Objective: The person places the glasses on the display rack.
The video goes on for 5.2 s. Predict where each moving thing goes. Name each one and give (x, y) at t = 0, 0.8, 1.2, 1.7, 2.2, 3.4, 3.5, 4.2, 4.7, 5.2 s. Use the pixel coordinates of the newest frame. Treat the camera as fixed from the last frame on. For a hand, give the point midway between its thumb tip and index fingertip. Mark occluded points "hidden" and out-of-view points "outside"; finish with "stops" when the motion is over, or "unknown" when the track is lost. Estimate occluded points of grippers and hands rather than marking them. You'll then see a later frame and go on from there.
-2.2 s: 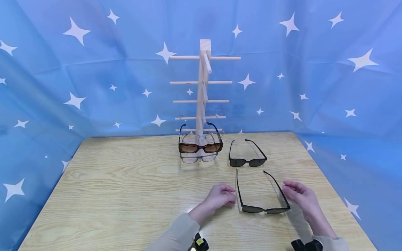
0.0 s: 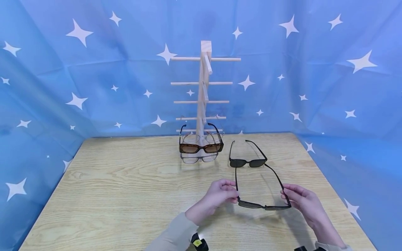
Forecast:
black sunglasses: (264, 207) (261, 198) (258, 194) (245, 187) (234, 180) (210, 138) (210, 136) (206, 122) (205, 120) (205, 118)
left hand: (244, 190) (238, 182) (235, 177) (221, 171) (207, 165) (183, 127) (183, 123) (182, 111) (181, 109) (181, 108)
right hand: (288, 188) (287, 177) (286, 170) (274, 159) (261, 151) (237, 115) (235, 112) (232, 103) stops

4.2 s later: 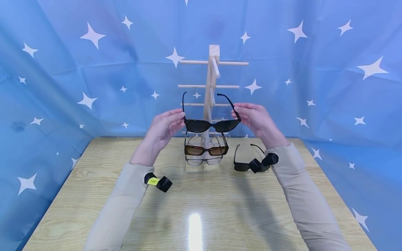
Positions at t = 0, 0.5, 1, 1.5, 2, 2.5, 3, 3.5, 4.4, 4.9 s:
left hand: (189, 113) (187, 111) (187, 110) (187, 110) (186, 122) (196, 139) (209, 151) (227, 162) (244, 169) (241, 166)
right hand: (238, 106) (236, 106) (236, 106) (236, 105) (242, 117) (249, 132) (258, 142) (266, 149) (278, 154) (279, 155)

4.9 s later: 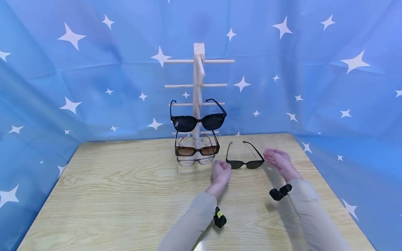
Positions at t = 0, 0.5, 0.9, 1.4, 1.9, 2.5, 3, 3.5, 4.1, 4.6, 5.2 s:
black sunglasses: (245, 163) (245, 163) (248, 165) (252, 170) (260, 175) (268, 176) (275, 175) (280, 169) (267, 157) (244, 146) (218, 132)
left hand: (233, 164) (232, 158) (234, 160) (239, 163) (245, 167) (251, 167) (256, 163) (257, 157) (242, 145) (217, 135) (193, 123)
right hand: (270, 151) (268, 153) (268, 154) (271, 158) (283, 162) (292, 162) (300, 158) (307, 147) (296, 130) (272, 117) (246, 104)

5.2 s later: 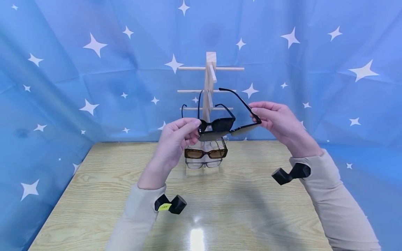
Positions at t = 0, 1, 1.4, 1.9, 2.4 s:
black sunglasses: (230, 132) (214, 108) (211, 103) stops
left hand: (204, 124) (190, 98) (187, 93) stops
right hand: (255, 108) (240, 91) (238, 87) stops

